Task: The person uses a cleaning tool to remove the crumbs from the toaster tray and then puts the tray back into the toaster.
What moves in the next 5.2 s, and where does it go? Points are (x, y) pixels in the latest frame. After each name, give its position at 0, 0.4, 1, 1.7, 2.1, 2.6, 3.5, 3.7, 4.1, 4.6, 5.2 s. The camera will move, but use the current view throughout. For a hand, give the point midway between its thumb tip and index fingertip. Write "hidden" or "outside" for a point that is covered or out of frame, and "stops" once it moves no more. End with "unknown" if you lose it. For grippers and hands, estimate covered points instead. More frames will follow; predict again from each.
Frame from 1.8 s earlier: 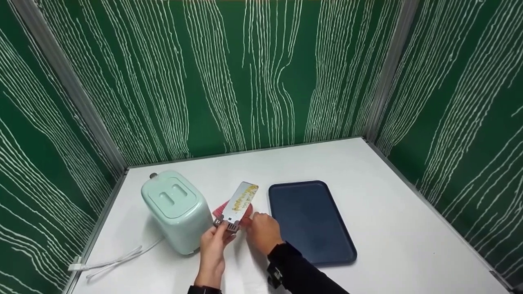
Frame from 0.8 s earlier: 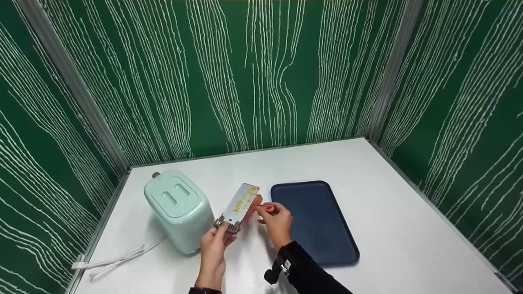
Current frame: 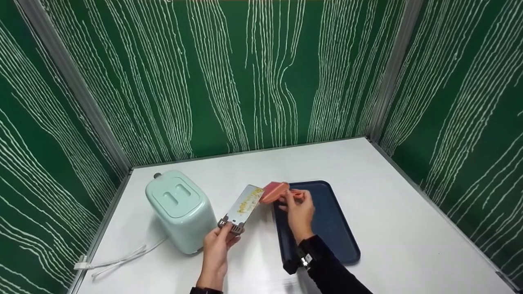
metal toaster crumb tray: (243, 208) (255, 212) (272, 211) (277, 208) (272, 214) (270, 214) (273, 213) (274, 213) (277, 214) (282, 213) (283, 213)
orange hand brush with pink bristles: (278, 192) (306, 183) (326, 186) (307, 192) (297, 195) (296, 204) (299, 207) (302, 206) (307, 207) (314, 206) (319, 204)
left hand: (243, 220) (252, 222) (267, 219) (278, 211) (280, 212) stops
right hand: (300, 189) (335, 180) (361, 182) (341, 185) (328, 187) (326, 193) (328, 195) (331, 193) (336, 194) (344, 195) (349, 191)

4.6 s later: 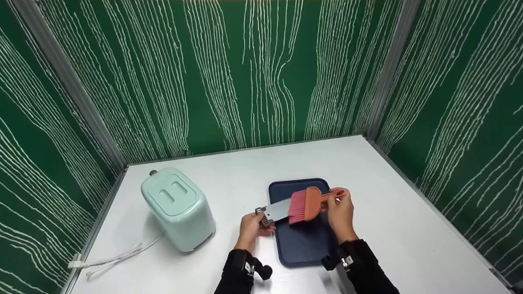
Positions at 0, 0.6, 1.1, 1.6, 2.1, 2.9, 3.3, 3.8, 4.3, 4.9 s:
metal toaster crumb tray: (279, 211) (280, 210) (281, 209) (281, 210) (282, 210) (282, 210) (282, 210) (281, 213) (267, 215) (272, 213)
orange hand brush with pink bristles: (311, 203) (317, 201) (321, 201) (324, 201) (328, 201) (343, 193) (320, 189) (299, 193) (293, 201) (300, 206)
right hand: (341, 192) (346, 189) (350, 189) (354, 189) (359, 189) (374, 186) (353, 182) (328, 187) (322, 193) (329, 195)

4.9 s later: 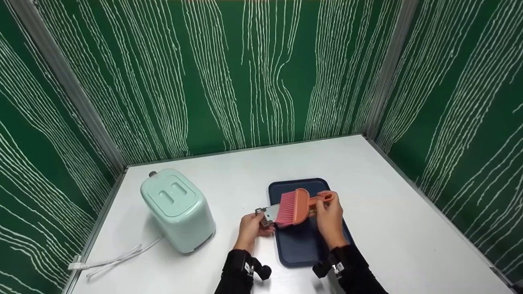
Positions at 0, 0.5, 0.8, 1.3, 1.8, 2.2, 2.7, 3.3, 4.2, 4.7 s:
metal toaster crumb tray: (272, 213) (277, 212) (279, 212) (281, 211) (281, 212) (282, 211) (282, 211) (282, 211) (267, 215) (265, 215)
orange hand brush with pink bristles: (300, 207) (309, 205) (313, 205) (320, 204) (325, 204) (327, 203) (330, 201) (336, 194) (294, 202) (290, 206)
right hand: (329, 195) (339, 194) (342, 194) (350, 194) (355, 194) (355, 193) (357, 192) (366, 185) (321, 193) (318, 196)

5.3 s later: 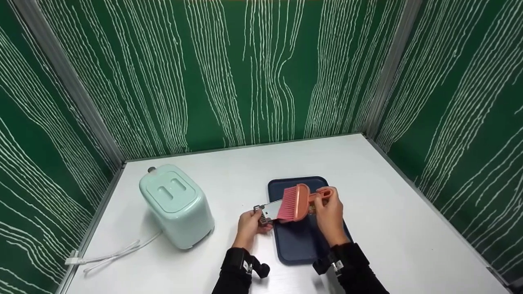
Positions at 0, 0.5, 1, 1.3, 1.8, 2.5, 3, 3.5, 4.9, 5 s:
metal toaster crumb tray: (272, 211) (277, 210) (279, 209) (280, 209) (281, 208) (283, 208) (283, 207) (278, 209) (266, 213) (268, 212)
orange hand brush with pink bristles: (301, 203) (308, 201) (313, 201) (318, 201) (323, 199) (329, 198) (334, 195) (316, 192) (294, 200) (296, 200)
right hand: (328, 191) (335, 189) (341, 190) (344, 190) (349, 190) (357, 188) (364, 186) (350, 184) (323, 189) (325, 189)

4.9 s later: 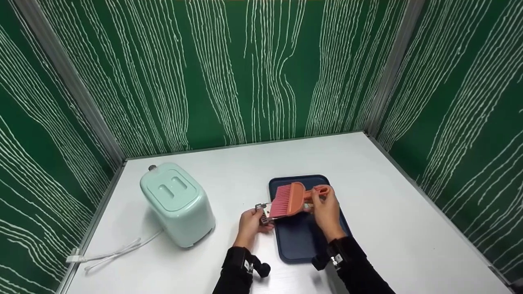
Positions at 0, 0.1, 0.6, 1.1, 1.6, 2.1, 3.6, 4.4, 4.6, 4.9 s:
metal toaster crumb tray: (267, 212) (268, 211) (277, 209) (280, 208) (281, 207) (282, 206) (282, 209) (277, 216) (276, 216) (269, 212)
orange hand brush with pink bristles: (295, 198) (297, 199) (308, 196) (316, 196) (321, 198) (323, 199) (304, 187) (289, 198) (289, 198) (295, 197)
right hand: (324, 188) (326, 187) (336, 185) (343, 185) (346, 186) (348, 187) (335, 179) (317, 188) (317, 189) (323, 188)

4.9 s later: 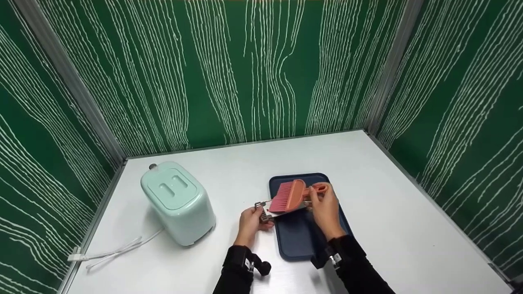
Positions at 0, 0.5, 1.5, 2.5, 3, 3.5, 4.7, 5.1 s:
metal toaster crumb tray: (269, 210) (277, 207) (281, 206) (282, 205) (283, 204) (281, 205) (271, 207) (276, 206)
orange hand brush with pink bristles: (295, 195) (308, 194) (319, 191) (325, 194) (328, 193) (324, 185) (300, 197) (308, 194)
right hand: (322, 186) (336, 184) (346, 180) (346, 181) (351, 179) (346, 177) (326, 187) (333, 186)

